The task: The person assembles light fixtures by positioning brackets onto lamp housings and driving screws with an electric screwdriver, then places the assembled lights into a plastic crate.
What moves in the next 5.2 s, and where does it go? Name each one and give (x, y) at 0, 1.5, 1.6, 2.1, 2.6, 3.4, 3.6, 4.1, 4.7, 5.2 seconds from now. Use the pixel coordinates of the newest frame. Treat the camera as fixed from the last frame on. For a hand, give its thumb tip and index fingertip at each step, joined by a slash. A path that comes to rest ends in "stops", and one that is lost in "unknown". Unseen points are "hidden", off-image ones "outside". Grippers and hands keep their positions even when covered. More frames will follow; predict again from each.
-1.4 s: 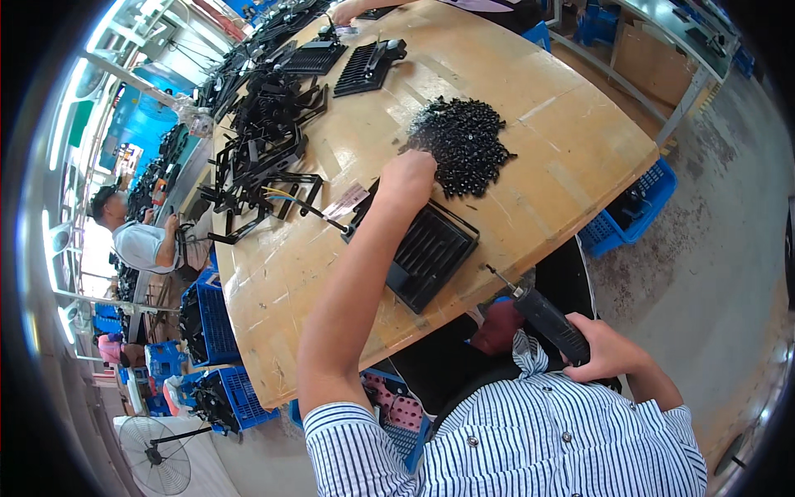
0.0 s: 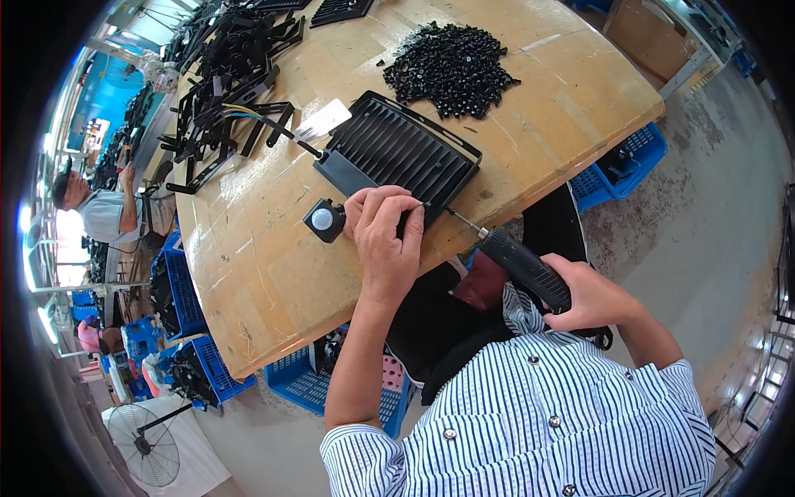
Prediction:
black floodlight with sensor and bracket: (391, 158) (397, 153) (398, 153) (401, 156) stops
left hand: (418, 207)/(412, 207) (421, 208)/(417, 206) (422, 209)/(418, 205) (426, 211)/(424, 207) (422, 213)/(428, 198) (460, 247)/(456, 231) (464, 244)/(456, 225) (456, 242)/(454, 233) (433, 204)/(433, 200) (433, 217)/(440, 208)

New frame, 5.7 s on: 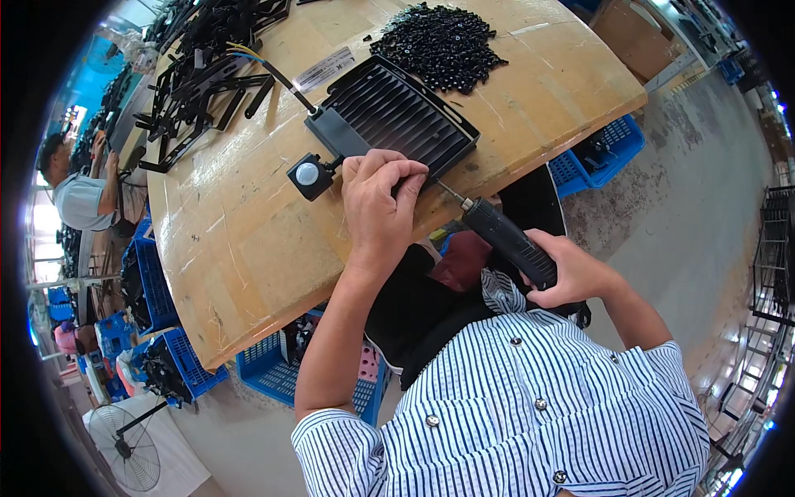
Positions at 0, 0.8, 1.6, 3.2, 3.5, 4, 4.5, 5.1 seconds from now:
black electric screwdriver: (509, 241) (509, 239) (524, 242) (534, 268) (534, 251) (538, 152) (486, 120) (519, 127)
black floodlight with sensor and bracket: (389, 122) (387, 125) (396, 123) (409, 123) (401, 115) (420, 130) (439, 114) (430, 111)
left hand: (419, 176)/(419, 171) (402, 173)/(412, 158) (410, 158)/(415, 142) (413, 172)/(415, 152) (404, 156)/(408, 138) (424, 189)/(422, 170) (428, 196)/(422, 147) (441, 192)/(441, 140)
right hand: (533, 298)/(513, 245) (534, 294)/(516, 243) (545, 300)/(531, 245) (553, 315)/(524, 292) (558, 301)/(532, 276) (533, 200)/(523, 155) (481, 176)/(478, 124) (508, 176)/(504, 120)

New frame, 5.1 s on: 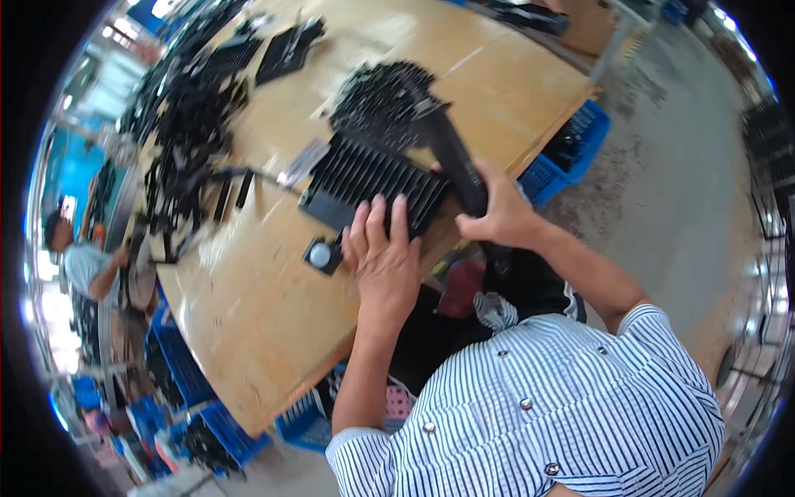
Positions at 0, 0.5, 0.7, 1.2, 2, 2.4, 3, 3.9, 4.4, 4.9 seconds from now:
black electric screwdriver: (457, 168) (461, 184) (461, 193) (452, 136) (492, 101) (459, 140) (450, 156) (488, 170) (335, 284) (342, 374)
black floodlight with sensor and bracket: (370, 190) (355, 220) (353, 245) outside (389, 433) (390, 430) (390, 430) (390, 430) (402, 426) (400, 433)
left hand: (408, 245)/(394, 202) (424, 279)/(400, 235) (406, 296)/(395, 256) outside (403, 410)/(404, 409) (424, 417)/(423, 416) (382, 396)/(374, 390) (410, 426)/(412, 426) (417, 416)/(422, 412) (422, 402)/(423, 399)
right hand: (460, 215)/(443, 166) (471, 236)/(444, 185) (475, 244)/(442, 199) (457, 165)/(438, 141) (485, 111)/(476, 97) (463, 155)/(464, 144) (447, 189)/(443, 169) (472, 171)/(445, 139) (350, 308)/(319, 252) (299, 346)/(284, 299)

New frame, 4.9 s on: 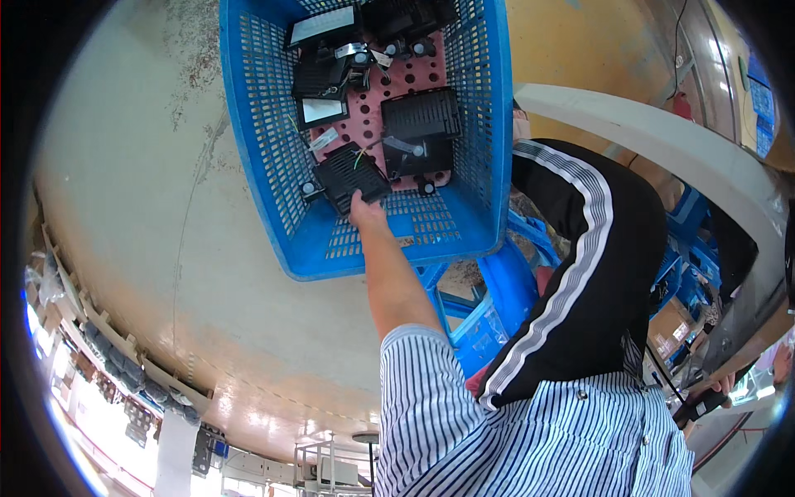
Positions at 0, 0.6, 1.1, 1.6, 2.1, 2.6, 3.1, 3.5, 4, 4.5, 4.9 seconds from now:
black electric screwdriver: (708, 400) (707, 404) (717, 388) (728, 368) (740, 342) (726, 353) (642, 473) (638, 465) (691, 383) (690, 373) (690, 374)
black floodlight with sensor and bracket: (350, 178) (377, 154) (377, 154) (377, 154) (377, 154) hidden hidden hidden hidden hidden hidden
black floodlight with tagged cable: (419, 114) (419, 114) (437, 122) (428, 98) (357, 103) hidden hidden hidden hidden hidden hidden
left hand: (384, 183)/(384, 179) (365, 197)/(358, 202) (402, 135)/(404, 139) (394, 92)/(405, 99) (383, 182)/(383, 180) (484, 170)/(478, 157) (502, 174)/(489, 163) (591, 226)/(591, 199) (765, 270)/(765, 255) unknown
right hand: (731, 359)/(744, 322) (731, 363)/(738, 325) (750, 348)/(754, 306) (751, 348)/(754, 305) (755, 329)/(756, 271) (708, 384)/(721, 334) (646, 473)/(652, 479) (642, 458)/(646, 466) (691, 382)/(697, 374) (692, 376)/(694, 363) (692, 375)/(695, 364)

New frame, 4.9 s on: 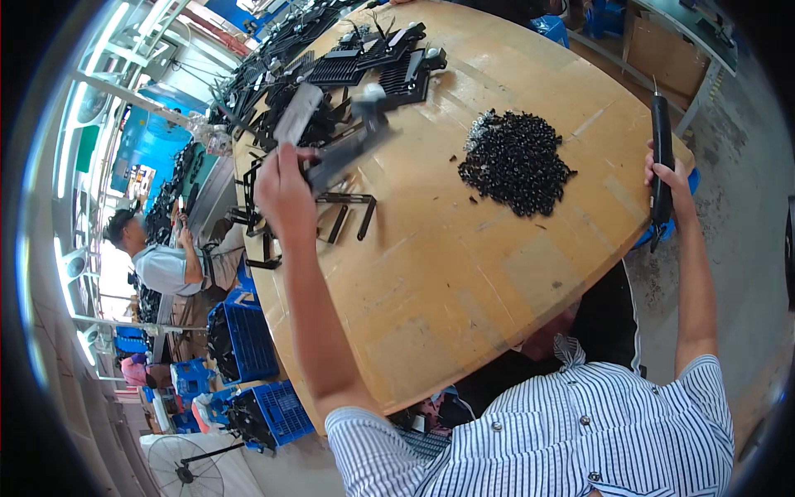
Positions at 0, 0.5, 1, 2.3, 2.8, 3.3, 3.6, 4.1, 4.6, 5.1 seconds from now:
black electric screwdriver: (661, 159) (654, 157) (661, 158) (660, 161) (660, 158) (662, 160) (660, 160) (597, 335) (588, 341) (599, 330)
black floodlight housing with sensor: (348, 149) (467, 301) (491, 258) stops
black U-shaped bracket: hidden hidden (347, 205) (439, 292) (473, 296) (491, 293) stops
small black screw: hidden hidden hidden hidden hidden hidden hidden (507, 307) (521, 315) (533, 285)
left hand: (283, 144)/(305, 152) (516, 290)/(510, 283) (400, 227)/(395, 222) (473, 327)/(477, 312) (474, 315)/(460, 284) (443, 157)/(441, 150) (436, 157)/(435, 153) (503, 308)/(508, 300) (517, 319)/(520, 309) (451, 194)/(457, 199)
right hand: (658, 162)/(649, 143) (648, 162)/(638, 141) (658, 163)/(647, 140) (658, 160)/(647, 139) (657, 160)/(646, 139) (658, 166)/(648, 143) (655, 171)/(644, 145) (624, 373)/(595, 327) (617, 377)/(593, 333) (617, 372)/(597, 325)

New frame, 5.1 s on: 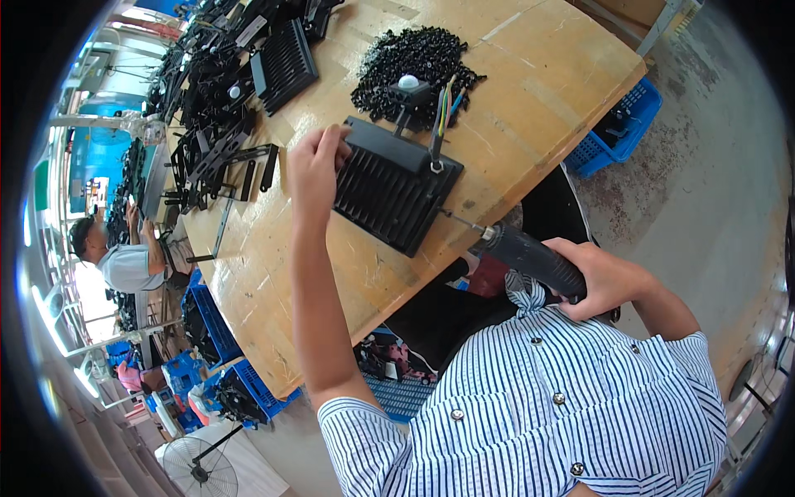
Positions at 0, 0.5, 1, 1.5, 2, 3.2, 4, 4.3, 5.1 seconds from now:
black electric screwdriver: (537, 260) (566, 242) (561, 250) (561, 248) (554, 255) (534, 261) (529, 263) (529, 267) (538, 255)
black U-shaped bracket: (366, 231) (366, 231) (366, 231) (366, 231) (366, 231) (343, 216) (367, 239) (373, 246) (381, 238)
small black screw: (445, 211) (492, 178) (482, 194) (485, 196) (476, 205) (450, 204) (447, 207) (449, 215) (459, 206)
left hand: (335, 124)/(350, 129) (381, 54)/(371, 39) (364, 66)/(362, 63) (372, 62)/(365, 60) (342, 73)/(339, 80) (415, 190)/(412, 190) (313, 174)/(295, 159) (314, 165)/(314, 159) (325, 153)/(324, 147)
right hand: (565, 311)/(533, 255) (584, 292)/(564, 236) (583, 299)/(559, 246) (582, 297)/(559, 245) (579, 301)/(554, 252) (560, 311)/(539, 259) (557, 315)/(535, 259) (556, 316)/(536, 264) (565, 302)/(545, 250)

